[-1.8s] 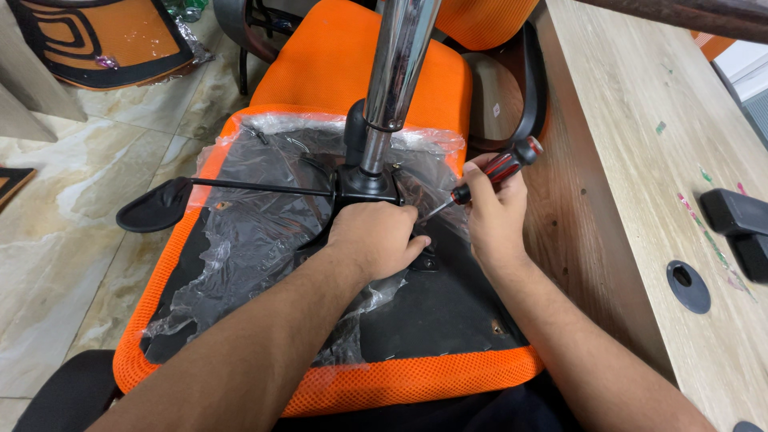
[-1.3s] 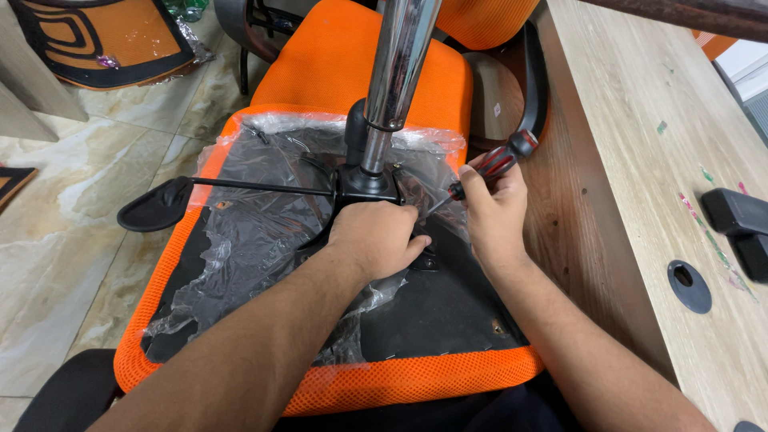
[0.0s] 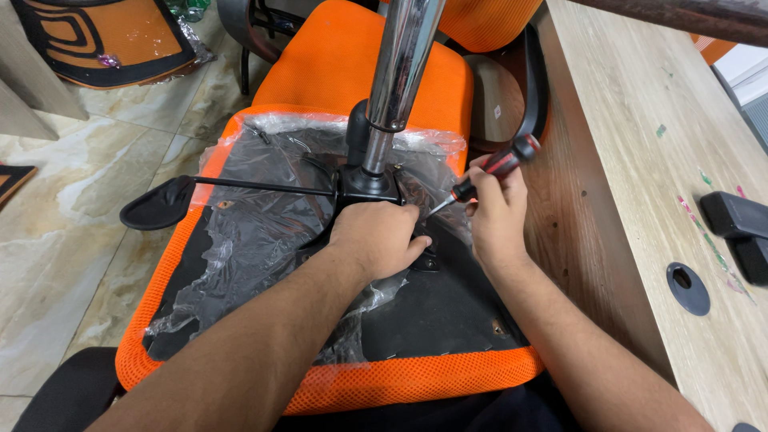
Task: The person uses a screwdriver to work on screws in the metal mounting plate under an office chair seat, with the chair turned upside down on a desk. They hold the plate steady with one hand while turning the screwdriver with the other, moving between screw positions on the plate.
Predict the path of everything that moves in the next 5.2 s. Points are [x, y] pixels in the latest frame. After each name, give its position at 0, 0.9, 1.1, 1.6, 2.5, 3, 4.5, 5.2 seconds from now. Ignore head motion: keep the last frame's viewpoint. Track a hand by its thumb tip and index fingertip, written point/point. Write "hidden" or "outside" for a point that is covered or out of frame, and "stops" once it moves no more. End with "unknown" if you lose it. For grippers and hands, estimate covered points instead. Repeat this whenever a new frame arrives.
red and black screwdriver: [480, 179] [480, 182] [483, 182] [477, 181] [477, 179] [479, 184] [482, 204] [481, 200]
right hand: [478, 173]/[477, 169] [474, 180]/[484, 168] [478, 180]/[483, 169] [468, 178]/[467, 172] [471, 172]/[470, 170] [507, 152]/[479, 170] [524, 183]/[516, 174] [513, 197]/[514, 172]

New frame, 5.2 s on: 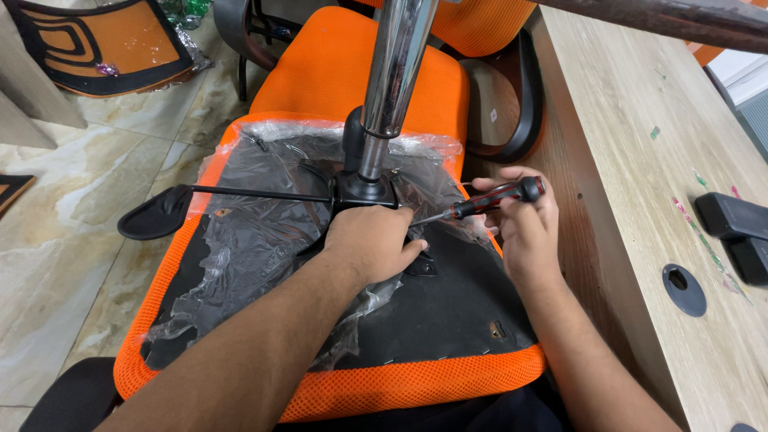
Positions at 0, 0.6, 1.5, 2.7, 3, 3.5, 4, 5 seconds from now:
right hand: [508, 201]/[509, 177] [506, 196]/[504, 176] [493, 190]/[503, 182] [495, 197]/[505, 179] [506, 183]/[509, 185] [505, 184]/[510, 187] [499, 187]/[505, 184] [511, 197]/[510, 172]

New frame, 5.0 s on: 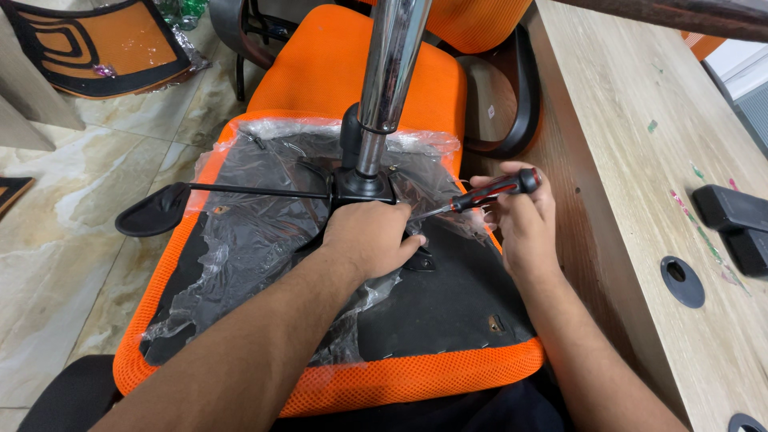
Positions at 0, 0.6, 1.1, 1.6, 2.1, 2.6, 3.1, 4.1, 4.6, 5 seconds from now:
red and black screwdriver: [476, 197] [477, 200] [475, 201] [475, 200] [476, 197] [476, 197] [475, 196] [476, 200] [475, 194] [496, 192]
left hand: [419, 242]/[396, 230] [420, 242]/[397, 229] [420, 242]/[397, 229] [419, 242]/[396, 229] [419, 243]/[395, 231] [419, 242]/[398, 230] [419, 242]/[395, 232] [419, 242]/[395, 231] [416, 239]/[400, 222] [395, 233]/[406, 225]
right hand: [508, 191]/[507, 167] [500, 180]/[500, 176] [502, 179]/[501, 181] [497, 181]/[502, 178] [502, 197]/[502, 173] [504, 198]/[502, 169] [503, 190]/[501, 171] [500, 178]/[498, 183] [494, 183]/[498, 173] [531, 175]/[533, 169]

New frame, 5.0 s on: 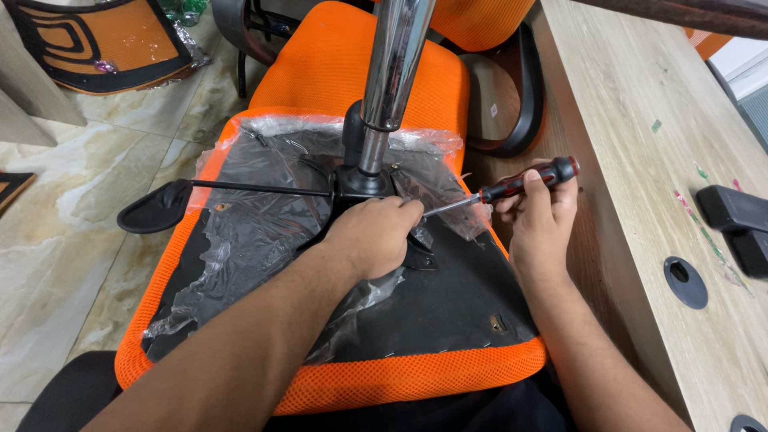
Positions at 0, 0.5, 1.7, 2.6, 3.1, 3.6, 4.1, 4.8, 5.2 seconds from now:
red and black screwdriver: [499, 191] [501, 196] [462, 176] [454, 173] [458, 178] stops
left hand: [397, 232]/[409, 223] [390, 227]/[409, 228] [420, 260]/[404, 250] [408, 261]/[398, 252] [407, 254]/[396, 248] [401, 253]/[391, 247] [398, 250]/[390, 243] stops
right hand: [535, 173]/[536, 167] [535, 174]/[535, 165] [454, 165]/[463, 133] [431, 187]/[455, 146] [445, 185]/[462, 143] [437, 188]/[451, 148] [431, 195]/[455, 151] [440, 195]/[445, 159] [437, 183]/[445, 170]

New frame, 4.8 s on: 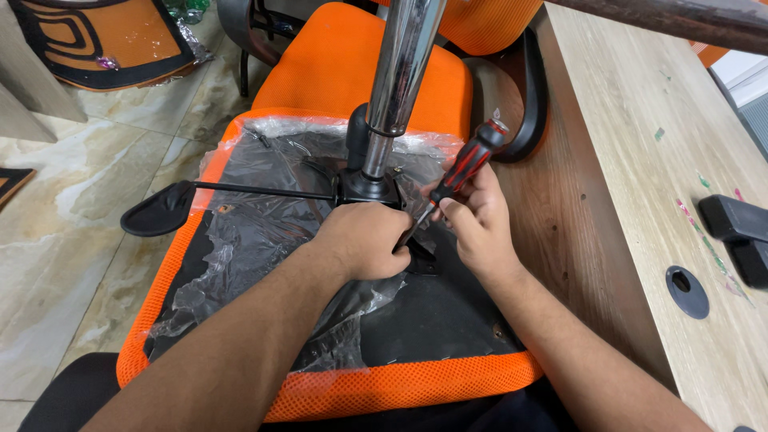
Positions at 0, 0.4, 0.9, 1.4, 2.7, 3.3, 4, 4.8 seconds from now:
red and black screwdriver: [452, 181] [456, 185] [462, 190] [464, 192] [460, 188] [463, 187] [466, 188] [463, 182]
right hand: [443, 200]/[449, 164] [441, 188]/[448, 175] [439, 195]/[451, 174] [440, 196]/[452, 171] [450, 201]/[462, 161] [448, 195]/[470, 165] [455, 189]/[471, 166] [449, 196]/[469, 159]

